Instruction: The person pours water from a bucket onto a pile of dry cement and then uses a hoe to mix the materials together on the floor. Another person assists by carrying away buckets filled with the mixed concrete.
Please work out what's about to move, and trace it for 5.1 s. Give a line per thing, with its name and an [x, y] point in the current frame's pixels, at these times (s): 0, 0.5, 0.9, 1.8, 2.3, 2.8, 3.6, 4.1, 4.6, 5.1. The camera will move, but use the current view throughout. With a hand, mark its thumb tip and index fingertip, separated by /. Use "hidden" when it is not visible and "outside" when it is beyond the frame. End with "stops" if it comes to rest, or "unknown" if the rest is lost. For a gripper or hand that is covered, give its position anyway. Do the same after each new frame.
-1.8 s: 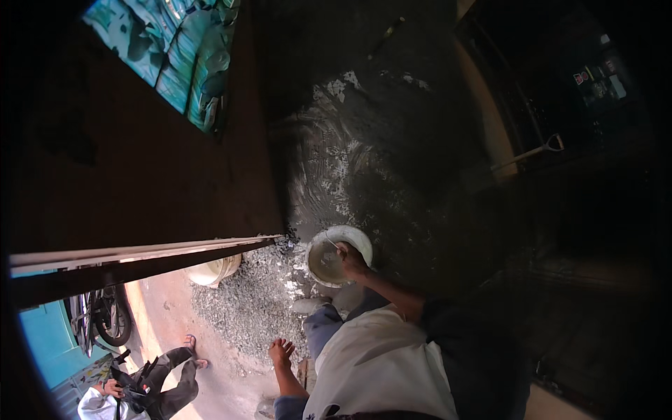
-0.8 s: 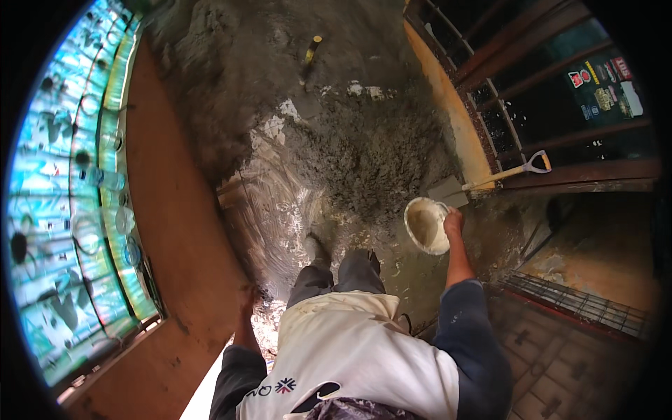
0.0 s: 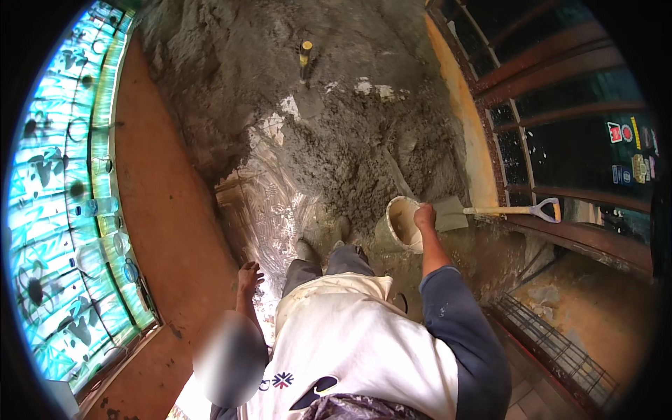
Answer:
small white bucket: [401, 225] [393, 212] [396, 192] [244, 209] [229, 210] stops
wooden-handled hoe: [304, 63] [304, 63] [304, 63] [304, 63] [304, 63] [304, 63] [302, 63] [309, 116] [360, 147] [424, 95]
left hand: [257, 263]/[256, 262] [271, 249]/[268, 247] [298, 232]/[296, 229] [243, 214]/[245, 215] [239, 223]/[235, 220] [258, 163]/[260, 165] [303, 49]/[302, 57] [312, 114]/[310, 107] [382, 145]/[377, 147] [447, 113]/[437, 110]
right hand: [420, 209]/[419, 204] [396, 180]/[397, 182] [397, 173]/[396, 170] [313, 232]/[315, 225] [349, 256]/[350, 254] [336, 232]/[335, 231] [324, 124]/[323, 129] [310, 130]/[311, 134] [394, 205]/[399, 202] [441, 137]/[441, 138]

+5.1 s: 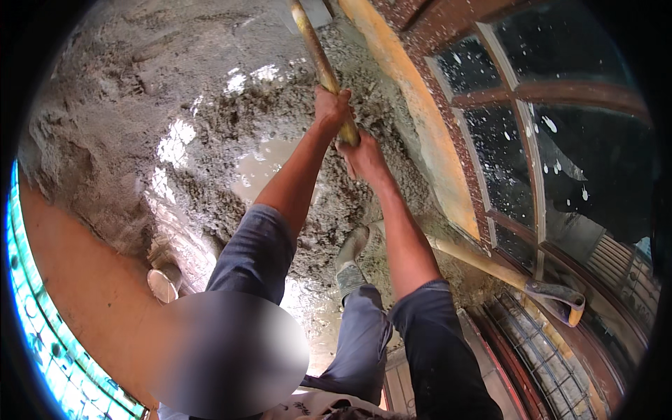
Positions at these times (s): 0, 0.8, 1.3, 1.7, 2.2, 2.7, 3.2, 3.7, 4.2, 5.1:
wooden-handled hoe: [320, 61] [307, 159] [312, 109] [352, 84] [346, 135] [299, 168] [357, 173] [318, 209] [281, 232] [276, 257]
left hand: [350, 90]/[333, 90] [312, 183]/[313, 186] [324, 125]/[316, 128] [385, 123]/[381, 130] [360, 182]/[355, 188] [315, 262]/[311, 260] [376, 226]/[373, 231] [325, 308]/[319, 300] [294, 254]/[292, 260] [288, 280]/[285, 281]
right hand: [341, 152]/[346, 149] [292, 280]/[305, 277] [321, 246]/[335, 238] [386, 169]/[389, 170] [336, 238]/[348, 228] [307, 310]/[321, 303] [353, 280]/[369, 273] [306, 359]/[319, 354] [295, 341]/[302, 337] [306, 359]/[312, 351]

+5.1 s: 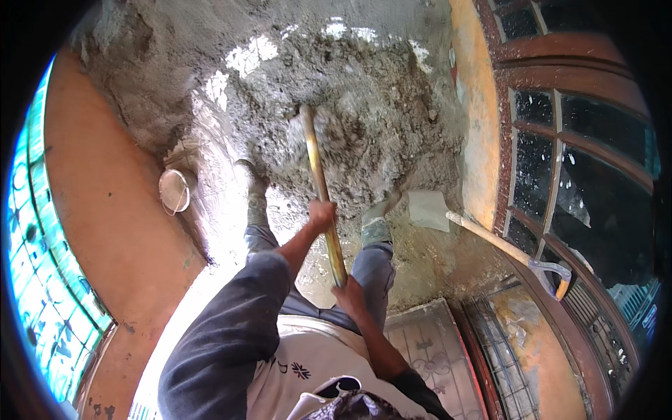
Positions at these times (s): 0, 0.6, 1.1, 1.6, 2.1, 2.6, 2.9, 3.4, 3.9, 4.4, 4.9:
wooden-handled hoe: [320, 187] [349, 160] [332, 146] [342, 186] [451, 87] [457, 155] [412, 157] [396, 112] [336, 188] [287, 49] [298, 118]
left hand: [333, 208]/[329, 209] [351, 179]/[346, 177] [345, 176]/[336, 172] [347, 214]/[339, 210] [456, 104]/[448, 105] [447, 183]/[446, 182] [410, 196]/[406, 198] [391, 150]/[379, 144] [349, 215]/[344, 215] [306, 73]/[295, 76] [316, 123]/[314, 132]
right hand: [336, 285]/[344, 278] [322, 257]/[324, 258] [326, 268]/[336, 262] [325, 294]/[333, 289] [445, 161]/[444, 163] [450, 225]/[451, 229] [379, 245]/[392, 243] [353, 217]/[363, 217] [332, 300]/[343, 293] [290, 125]/[295, 128] [320, 216]/[331, 208]

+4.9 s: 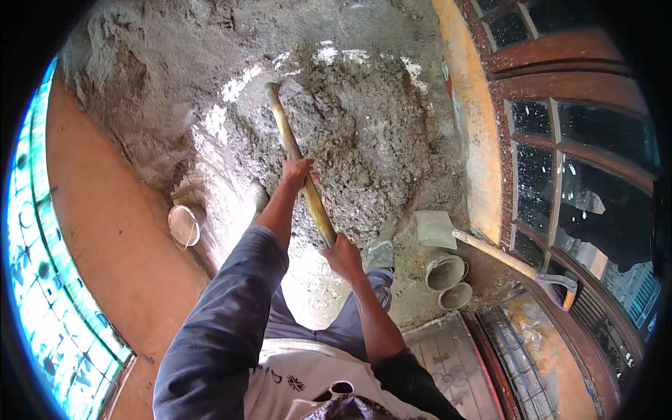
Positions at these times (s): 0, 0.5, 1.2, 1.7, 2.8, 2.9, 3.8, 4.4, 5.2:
wooden-handled hoe: [295, 155] [306, 173] [341, 207] [353, 180] [321, 180] [326, 183] [209, 138] [331, 207] [213, 174]
left hand: [314, 158]/[313, 167] [328, 194]/[327, 200] [357, 228]/[354, 233] [357, 198]/[351, 199] [344, 211]/[339, 214] [354, 220]/[351, 221] [231, 146]/[230, 152] [349, 213]/[350, 217] [235, 177]/[235, 181]
right hand: [327, 252]/[336, 243] [346, 289]/[355, 281] [362, 322]/[370, 313] [348, 285]/[353, 287] [332, 250]/[331, 255] [343, 262]/[342, 267] [213, 185]/[217, 187] [354, 283]/[357, 286] [237, 237]/[242, 240]

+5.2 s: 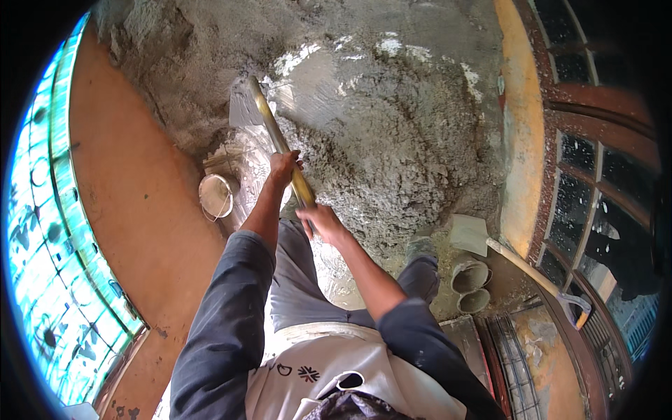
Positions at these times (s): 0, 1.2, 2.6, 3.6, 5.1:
wooden-handled hoe: [279, 145] [463, 131] [467, 121] [443, 103] [423, 197]
left hand: [299, 152]/[298, 156] [475, 124]/[469, 126] [460, 136]/[449, 125] [439, 128]/[429, 126] [431, 198]/[426, 201]
right hand: [300, 214]/[303, 218] [433, 239]/[434, 236] [444, 188]/[444, 194] [416, 177]/[417, 182] [393, 316]/[397, 314]

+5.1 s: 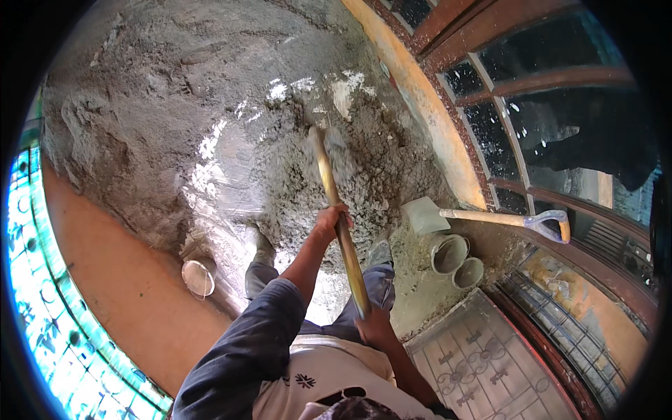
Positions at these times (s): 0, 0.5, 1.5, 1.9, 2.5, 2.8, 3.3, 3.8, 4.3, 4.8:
wooden-handled hoe: [336, 208] [291, 152] [328, 232] [269, 138] [321, 234] [355, 172] [380, 162] [357, 237] [339, 229] [279, 213]
left hand: [346, 205]/[345, 210] [298, 147]/[294, 151] [339, 228]/[336, 229] [288, 158]/[284, 162] [328, 227]/[326, 231] [366, 164]/[358, 164] [384, 188]/[381, 191] [371, 232]/[370, 235] [351, 227]/[349, 232] [290, 209]/[293, 213]
right hand: [359, 321]/[364, 319] [316, 242]/[322, 243] [383, 338]/[388, 331] [277, 195]/[282, 200] [390, 341]/[394, 333] [391, 280]/[397, 273] [372, 224]/[375, 228] [374, 349]/[380, 349] [377, 331]/[381, 324] [340, 304]/[348, 295]

